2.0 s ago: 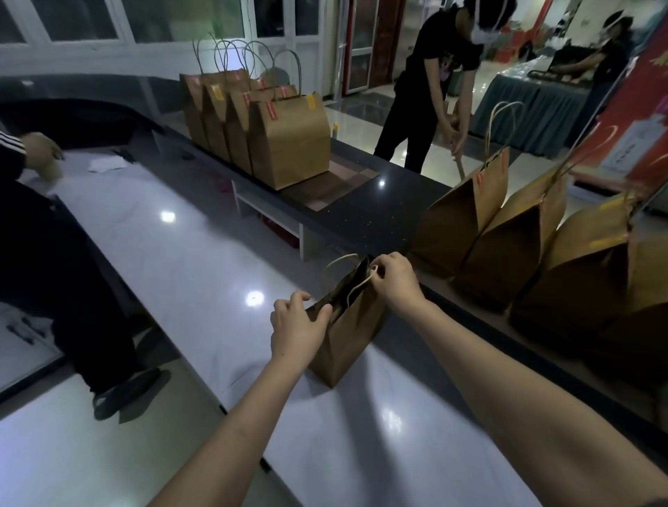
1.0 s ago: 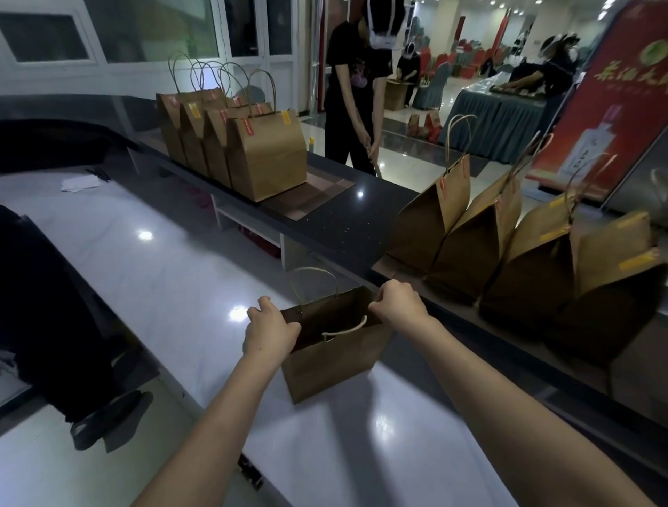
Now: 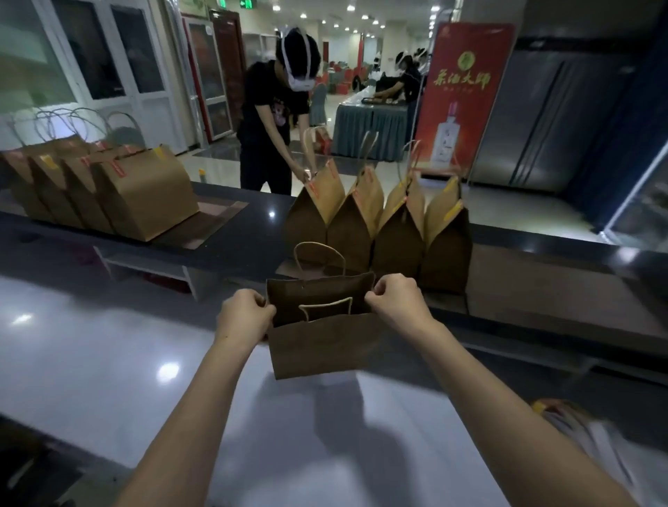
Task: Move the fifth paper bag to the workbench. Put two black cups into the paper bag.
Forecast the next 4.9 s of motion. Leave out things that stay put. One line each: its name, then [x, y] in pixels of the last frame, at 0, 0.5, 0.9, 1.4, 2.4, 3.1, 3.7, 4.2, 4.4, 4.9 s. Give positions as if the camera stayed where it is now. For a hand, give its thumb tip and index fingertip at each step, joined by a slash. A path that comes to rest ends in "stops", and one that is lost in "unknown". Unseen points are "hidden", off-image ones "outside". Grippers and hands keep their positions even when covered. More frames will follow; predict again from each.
brown paper bag: [323, 326] [507, 370] outside outside outside outside outside outside stops
left hand: [270, 306]/[270, 312] [446, 312]/[448, 316] outside outside outside outside outside outside outside outside
right hand: [370, 293]/[371, 302] [588, 346]/[590, 359] outside unknown

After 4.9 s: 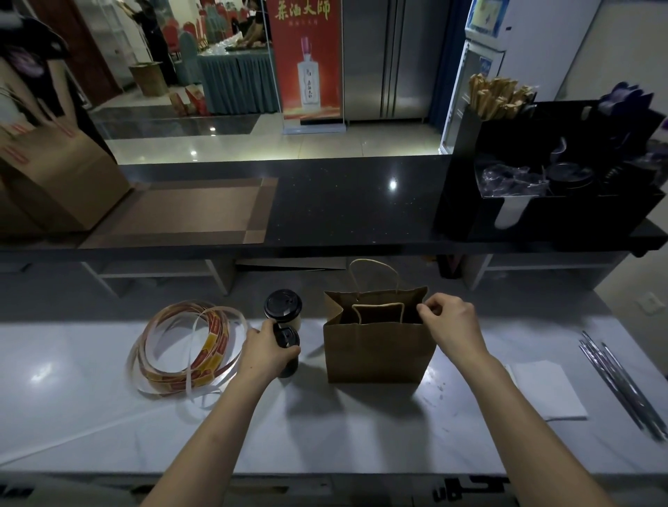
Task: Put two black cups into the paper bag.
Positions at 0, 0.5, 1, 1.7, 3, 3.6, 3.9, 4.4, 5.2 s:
black cup with black lid: [286, 347] [288, 287] [347, 272] [374, 282] [376, 290] [396, 313] [406, 318] stops
left hand: [300, 350]/[276, 326] [300, 278]/[270, 253] [355, 266]/[326, 234] [390, 287]/[361, 250] [388, 293]/[368, 253] [408, 330]/[391, 292] [410, 341]/[400, 305] [410, 342]/[403, 305] [411, 338]/[409, 308]
right hand: [422, 305]/[423, 308] [425, 304]/[426, 308] [425, 303]/[425, 308] [426, 307]/[430, 304] [408, 344]/[405, 281] [408, 346]/[408, 277] [409, 343]/[410, 282] [410, 341]/[410, 283] [415, 336]/[412, 286]

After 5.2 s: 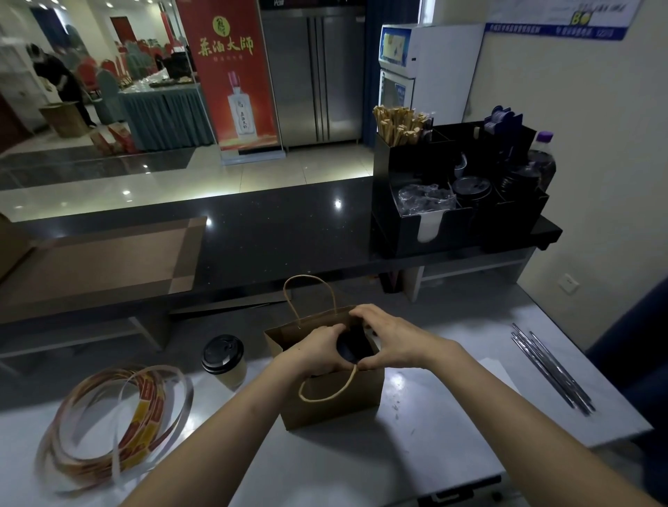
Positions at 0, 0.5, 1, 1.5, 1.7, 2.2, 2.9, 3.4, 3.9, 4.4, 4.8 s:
brown paper bag: [330, 378] [331, 378] [331, 380] [333, 381] [334, 382] [335, 381] [336, 379] [337, 378] [334, 380] [337, 372] [343, 360]
black cup with black lid: [353, 346] [350, 350] [352, 350] [351, 352] [353, 353] [361, 348] [368, 350] [366, 348] [361, 349] [340, 338] [341, 341]
left hand: [355, 365]/[351, 334] [349, 367]/[348, 331] [344, 362]/[347, 329] [344, 364]/[345, 337] [346, 362]/[348, 343] [354, 358]/[359, 334] [361, 356]/[364, 344] [357, 359]/[361, 331] [358, 362]/[357, 329] [347, 352]/[329, 310] [347, 355]/[326, 314]
right hand: [357, 364]/[349, 312] [360, 361]/[351, 316] [374, 337]/[369, 326] [382, 334]/[375, 327] [382, 334]/[375, 326] [384, 333]/[376, 325] [388, 333]/[382, 326] [386, 332]/[378, 323] [389, 334]/[381, 326] [389, 346]/[381, 331] [390, 350]/[382, 334]

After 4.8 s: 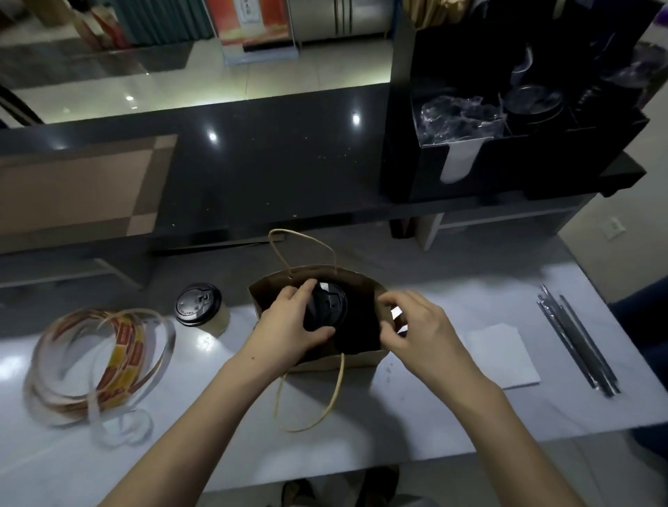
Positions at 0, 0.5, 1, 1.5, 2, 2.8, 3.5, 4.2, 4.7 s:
black cup with black lid: [327, 307] [350, 318] [359, 322] [358, 320] [355, 322] [352, 324] [340, 325] stops
left hand: [333, 324]/[312, 271] [349, 338]/[343, 287] [357, 334]/[358, 293] [354, 335]/[355, 299] [351, 334]/[355, 304] [347, 331]/[354, 295] [206, 281]/[207, 264] [213, 319]/[185, 290] [218, 319]/[185, 294]
right hand: [385, 324]/[377, 304] [386, 316]/[378, 301] [384, 313]/[378, 297] [386, 309]/[380, 295] [382, 306]/[377, 291] [380, 306]/[378, 293] [367, 303]/[363, 290] [370, 306]/[365, 294] [368, 308]/[362, 295]

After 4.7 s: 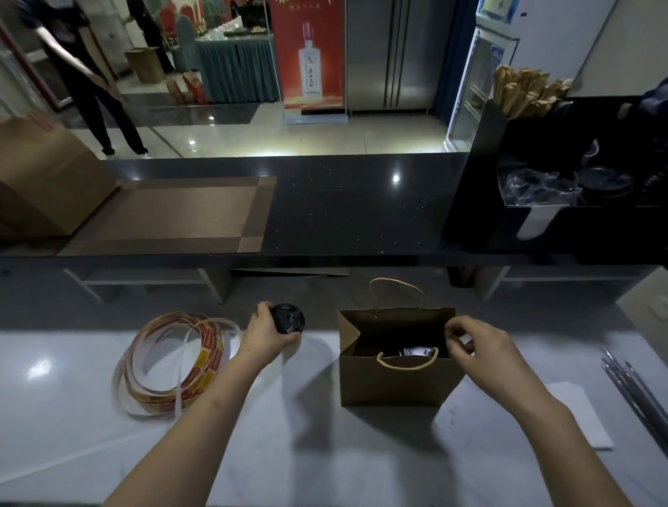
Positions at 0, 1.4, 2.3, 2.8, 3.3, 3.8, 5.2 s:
tan cup with black lid: [287, 327] [375, 315] [394, 327] [385, 333] [380, 340] [378, 349] [387, 354]
left hand: [299, 335]/[272, 309] [380, 331]/[360, 272] [407, 342]/[391, 294] [394, 352]/[382, 303] [375, 356]/[383, 313] [362, 359]/[377, 324] [374, 343]/[385, 327]
right hand: [452, 340]/[446, 328] [444, 350]/[445, 317] [448, 350]/[452, 318] stops

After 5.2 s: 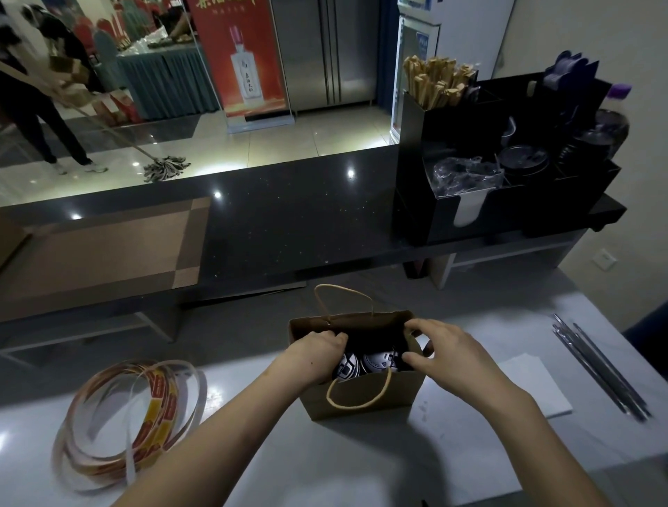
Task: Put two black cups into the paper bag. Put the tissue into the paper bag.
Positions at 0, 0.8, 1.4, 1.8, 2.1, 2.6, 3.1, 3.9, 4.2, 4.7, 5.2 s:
white tissue: [538, 385] [538, 385] [538, 385] [538, 385] [538, 385] [538, 385] [538, 385] [543, 391] [549, 392] [555, 388] [570, 364]
left hand: [332, 357]/[342, 337] [332, 357]/[340, 337] [341, 360]/[345, 331] [373, 316]/[374, 298] [442, 305]/[439, 294] [503, 343]/[499, 331] [500, 387]/[494, 381] [502, 406]/[510, 416] [514, 402]/[519, 422] [522, 392]/[521, 398] [544, 366]/[539, 372]
right hand: [403, 349]/[404, 317] [406, 349]/[409, 317] [404, 346]/[400, 313] [428, 343]/[428, 311] [481, 336]/[479, 313] [558, 354]/[549, 343] [563, 391]/[557, 379] [556, 399]/[555, 394] [558, 401]/[557, 396] [564, 400]/[562, 394] [556, 371]/[549, 379]

